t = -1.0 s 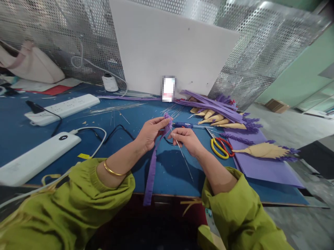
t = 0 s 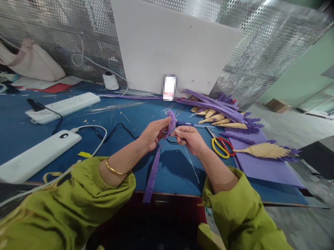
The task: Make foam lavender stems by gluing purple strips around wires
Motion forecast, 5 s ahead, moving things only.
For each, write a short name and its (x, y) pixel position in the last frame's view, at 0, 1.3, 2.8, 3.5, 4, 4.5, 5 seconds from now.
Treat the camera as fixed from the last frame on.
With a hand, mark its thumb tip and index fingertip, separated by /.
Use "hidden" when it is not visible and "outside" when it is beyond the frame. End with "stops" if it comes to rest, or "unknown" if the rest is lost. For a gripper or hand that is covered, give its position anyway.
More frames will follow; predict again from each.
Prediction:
purple foam strip on wire stem: (158, 149) (161, 142) (157, 137) stops
left hand: (173, 118)/(175, 122) (174, 124)/(172, 126) (161, 112)/(161, 115) stops
right hand: (174, 131)/(172, 136) (189, 124)/(194, 132) (174, 130)/(179, 130) (174, 130)/(178, 129) (174, 129)/(178, 129) (174, 130)/(178, 130) (173, 131)/(178, 132)

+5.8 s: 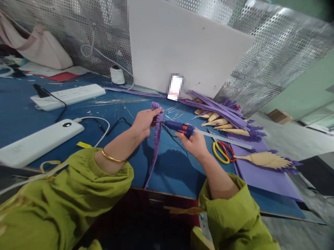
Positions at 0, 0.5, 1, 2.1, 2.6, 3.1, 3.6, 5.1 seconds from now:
purple foam strip on wire stem: (158, 135) (158, 134) (159, 135) (173, 148) stops
blue hot glue gun: (183, 128) (186, 125) (202, 122) (180, 123) stops
left hand: (164, 108)/(163, 111) (162, 108)/(161, 110) (164, 109)/(164, 113) (187, 134)/(185, 139) (187, 135)/(183, 140) (184, 141)/(184, 143) (183, 143)/(182, 146) (186, 137)/(186, 141)
right hand: (175, 133)/(180, 133) (180, 129)/(182, 129) (195, 124)/(196, 125) (183, 130)/(178, 125) (184, 130)/(180, 126) (185, 130)/(182, 130) (178, 136)/(183, 135) (185, 132)/(183, 129)

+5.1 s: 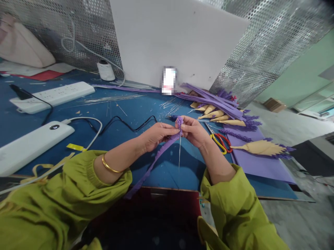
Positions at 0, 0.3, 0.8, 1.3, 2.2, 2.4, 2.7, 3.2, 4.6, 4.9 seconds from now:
left hand: (181, 131)/(182, 135) (180, 133)/(180, 137) (180, 134)/(176, 139) (177, 135)/(174, 138) (179, 136)/(177, 138) (178, 136)/(178, 138) (179, 130)/(179, 131) (180, 132)/(180, 134) (179, 134)/(179, 134) (178, 134)/(177, 135)
right hand: (180, 126)/(178, 124) (180, 126)/(180, 125) (176, 130)/(176, 128) (173, 129)/(178, 129) (171, 129)/(179, 129) (171, 129)/(178, 129) (180, 126)/(174, 120) (181, 126)/(178, 122) (171, 125)/(180, 127) (172, 124)/(178, 126)

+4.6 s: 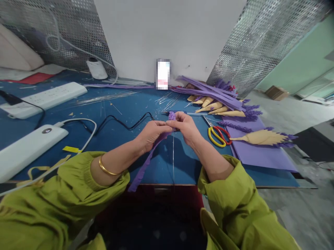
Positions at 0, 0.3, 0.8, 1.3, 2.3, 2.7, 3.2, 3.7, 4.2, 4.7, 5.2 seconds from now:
purple foam strip on wire stem: (159, 140) (159, 139) (156, 140) (157, 139) (151, 132) (155, 130) (154, 130) (153, 127) (150, 125) stops
blue hot glue gun: (166, 113) (166, 113) (166, 113) (166, 113) (166, 113) (166, 113) (180, 116) (189, 98) (187, 105) (171, 116) (170, 116)
left hand: (174, 130)/(174, 130) (173, 129)/(172, 131) (175, 129)/(171, 131) (176, 127)/(173, 127) (166, 110)/(166, 114) (164, 107)/(167, 112) (164, 111)/(164, 114) (161, 109)/(161, 112) (156, 105)/(157, 108) (153, 102)/(154, 106) (155, 102)/(155, 106)
right hand: (165, 121)/(175, 122) (166, 120)/(173, 122) (168, 118)/(169, 118) (171, 115)/(169, 116) (164, 125)/(165, 128) (167, 123)/(166, 127) (184, 112)/(189, 121) (192, 104)/(193, 109) (180, 109)/(181, 111) (167, 121)/(176, 123) (166, 122)/(177, 124)

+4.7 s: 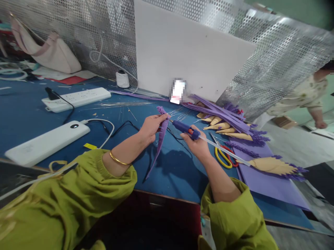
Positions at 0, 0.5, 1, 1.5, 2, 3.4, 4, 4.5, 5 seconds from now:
blue hot glue gun: (187, 130) (186, 130) (185, 130) (185, 131) (186, 130) (183, 133) (184, 132) (202, 126) (188, 129)
right hand: (180, 133)/(188, 137) (179, 134)/(188, 137) (179, 134)/(189, 138) (178, 134)/(189, 138) (179, 133)/(189, 138) (176, 137)/(188, 140) (177, 137)/(189, 140) (198, 123)/(196, 128) (187, 132)/(188, 132)

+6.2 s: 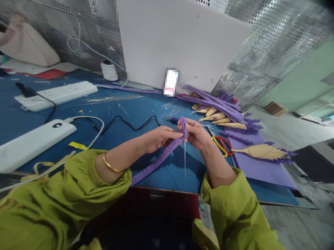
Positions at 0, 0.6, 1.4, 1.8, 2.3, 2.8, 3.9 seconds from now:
left hand: (185, 136)/(186, 141) (182, 137)/(183, 140) (180, 137)/(178, 140) (181, 137)/(179, 140) (183, 137)/(179, 140) (183, 130)/(182, 133) (182, 137)/(182, 140)
right hand: (184, 125)/(178, 123) (184, 125)/(181, 127) (175, 129)/(180, 128) (173, 128)/(180, 127) (173, 127)/(181, 128) (181, 125)/(177, 123) (180, 131)/(182, 130)

